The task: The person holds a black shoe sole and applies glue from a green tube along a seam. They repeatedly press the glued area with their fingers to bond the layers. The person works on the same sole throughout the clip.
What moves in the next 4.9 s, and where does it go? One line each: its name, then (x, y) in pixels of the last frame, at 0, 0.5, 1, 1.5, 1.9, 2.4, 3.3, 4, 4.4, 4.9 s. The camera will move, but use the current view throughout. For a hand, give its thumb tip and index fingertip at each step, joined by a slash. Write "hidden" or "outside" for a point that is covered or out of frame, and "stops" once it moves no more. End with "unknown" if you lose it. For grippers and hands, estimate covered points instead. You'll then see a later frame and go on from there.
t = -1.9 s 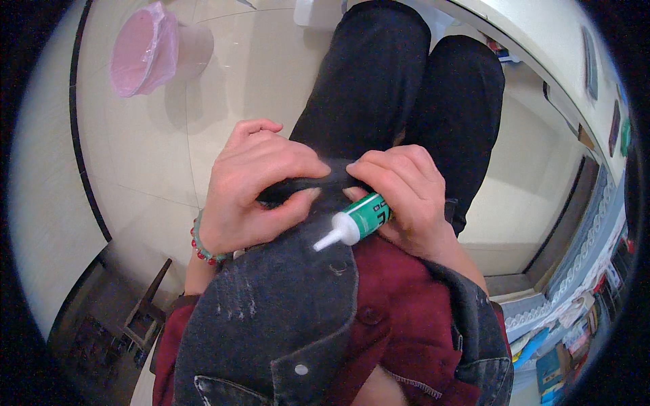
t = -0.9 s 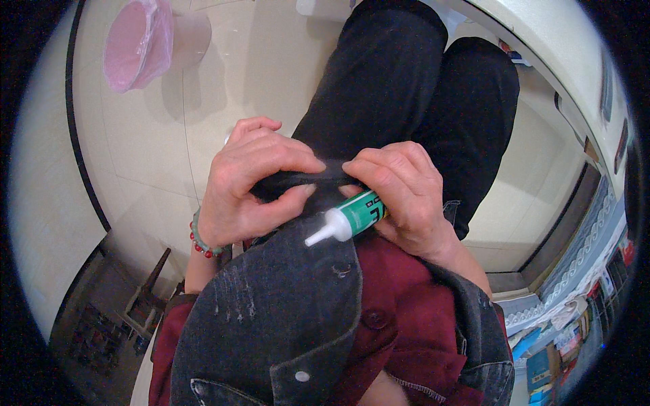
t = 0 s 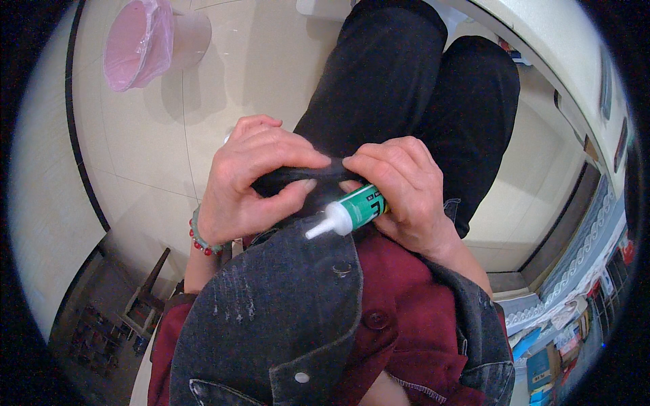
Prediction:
green glue tube: (362, 205) (372, 198) (447, 173) (450, 154) (464, 146) (470, 151) (383, 177) (422, 181) (396, 176) (394, 180)
black shoe sole: (327, 174) (332, 175) (348, 188) (346, 180) (347, 179) (351, 182) (328, 166) (338, 174) (331, 160) (323, 167)
left hand: (300, 185)/(316, 164) (305, 185)/(319, 162) (300, 182)/(314, 158) (286, 166)/(303, 143) (284, 165)/(301, 142) (295, 166)/(310, 144) (301, 177)/(314, 144) (314, 171)/(324, 147) (322, 171)/(334, 147) (331, 177)/(347, 156)
right hand: (349, 185)/(353, 164) (363, 187)/(357, 161) (401, 161)/(409, 144) (404, 156)/(410, 139) (412, 145)/(416, 131) (417, 152)/(422, 136) (364, 176)/(359, 151) (393, 197)/(403, 148) (395, 194)/(398, 158) (415, 208)/(407, 163)

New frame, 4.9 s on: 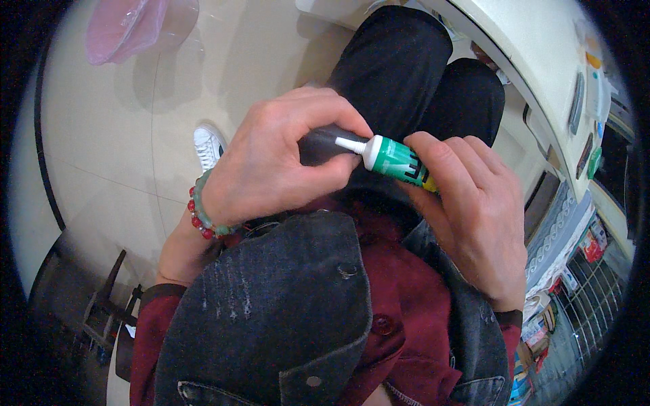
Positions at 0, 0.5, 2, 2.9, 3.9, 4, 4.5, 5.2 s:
green glue tube: (400, 162) (399, 167) (401, 167) (405, 172) (408, 173) (408, 173) (410, 168) (404, 160)
black shoe sole: (330, 147) (330, 150) (332, 152) (334, 150) (339, 148) (339, 148) (341, 141) (339, 136)
right hand: (416, 190)/(417, 145) (427, 200)/(419, 150) (429, 195)/(421, 156) (427, 198)/(422, 164) (424, 199)/(425, 169) (423, 200)/(424, 169) (421, 192)/(424, 165) (418, 186)/(423, 158)

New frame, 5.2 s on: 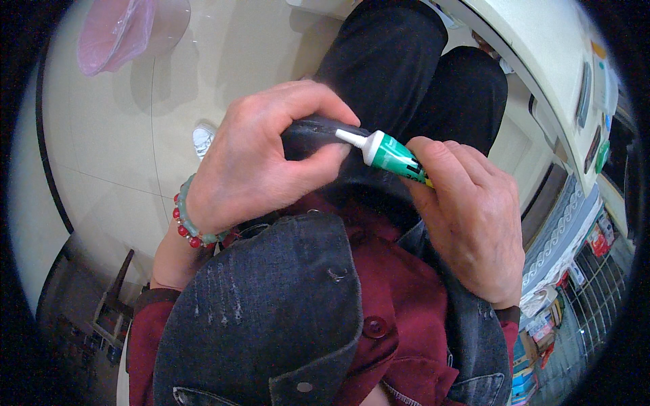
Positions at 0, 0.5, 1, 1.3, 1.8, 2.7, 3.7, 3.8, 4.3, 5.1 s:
green glue tube: (397, 158) (403, 162) (409, 165) (402, 165) (387, 158) (377, 151) (383, 154) (387, 155) (392, 157) (395, 165)
right hand: (413, 185)/(417, 156) (415, 188)/(421, 160) (416, 190)/(420, 161) (412, 190)/(416, 160) (402, 184)/(406, 151) (403, 179)/(400, 143) (409, 181)/(409, 147) (410, 183)/(412, 148) (415, 185)/(416, 151) (398, 184)/(403, 164)

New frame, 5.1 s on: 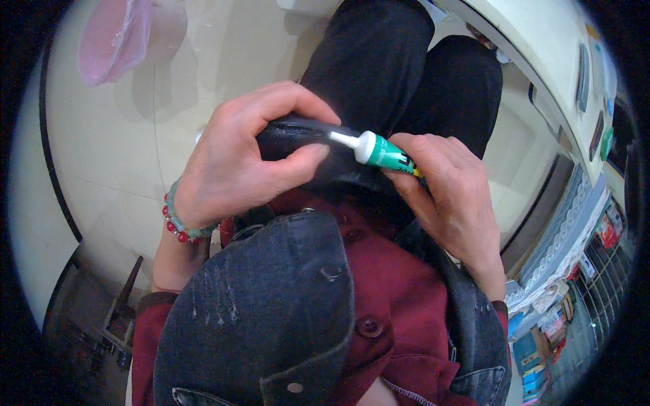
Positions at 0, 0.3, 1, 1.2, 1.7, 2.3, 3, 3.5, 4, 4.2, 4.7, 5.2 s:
green glue tube: (389, 156) (410, 165) (418, 159) (407, 168) (395, 184) (383, 170) (386, 171) (380, 173) (375, 175) (375, 174) (382, 178) (385, 173)
black shoe sole: (325, 140) (338, 153) (339, 157) (337, 160) (330, 164) (314, 163) (314, 157) stops
left hand: (308, 152)/(322, 124) (305, 154)/(319, 126) (307, 154)/(321, 126) (311, 158)/(322, 130) (299, 179)/(318, 145) (312, 176)/(328, 140) (309, 172)/(326, 137) (306, 170)/(322, 135) (304, 171)/(320, 135) (305, 170)/(321, 135) (312, 166)/(320, 139) (313, 163)/(319, 136)
right hand: (393, 177)/(396, 155) (402, 175)/(402, 149) (401, 173)/(399, 139) (399, 183)/(398, 149) (399, 201)/(401, 161) (411, 194)/(397, 152) (419, 198)/(401, 152) (414, 203)/(399, 162) (408, 206)/(395, 167) (410, 206)/(396, 166) (411, 205)/(402, 173) (412, 203)/(403, 168)

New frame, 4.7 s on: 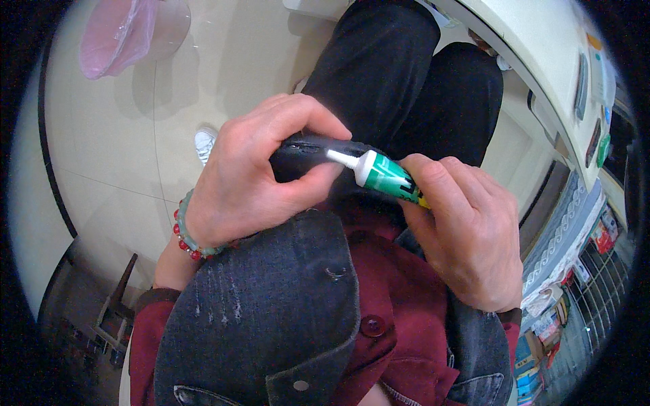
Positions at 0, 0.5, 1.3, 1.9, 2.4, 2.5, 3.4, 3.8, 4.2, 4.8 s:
green glue tube: (390, 178) (393, 174) (393, 166) (395, 168) (400, 167) (393, 165) (580, 74) (568, 35) (551, 23) (541, 19)
black shoe sole: (322, 155) (325, 153) (330, 153) (331, 153) (332, 153) (332, 154) (351, 165) (353, 161) (351, 162) (350, 165)
left hand: (324, 165)/(334, 139) (325, 161)/(333, 136) (306, 170)/(324, 128) (308, 168)/(323, 126) (306, 166)/(322, 124) (304, 165)/(319, 123) (297, 159)/(313, 128) (295, 150)/(310, 121) (289, 153)/(305, 123) (290, 158)/(304, 126)
right hand: (417, 204)/(410, 173) (417, 202)/(411, 169) (402, 187)/(404, 166) (410, 191)/(409, 163) (407, 187)/(408, 161) (406, 187)/(402, 158) (570, 60)/(563, 49) (550, 25)/(547, 21) (535, 18)/(539, 18) (529, 20)/(533, 13)

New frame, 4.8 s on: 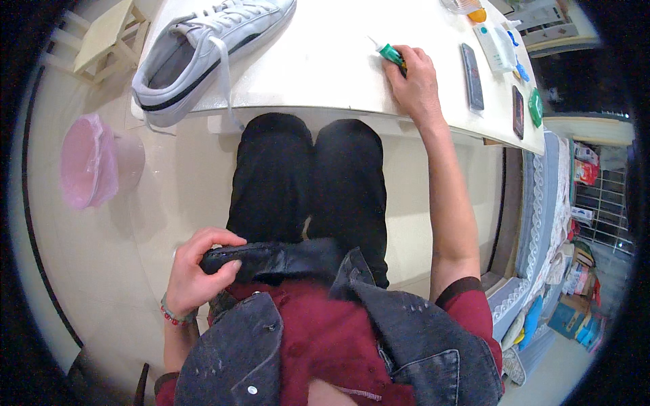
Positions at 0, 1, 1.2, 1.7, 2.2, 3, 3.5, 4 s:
green glue tube: (393, 57) (376, 116) stops
black shoe sole: (272, 260) (246, 263) stops
right hand: (389, 62)/(392, 51) (265, 265)/(259, 240) stops

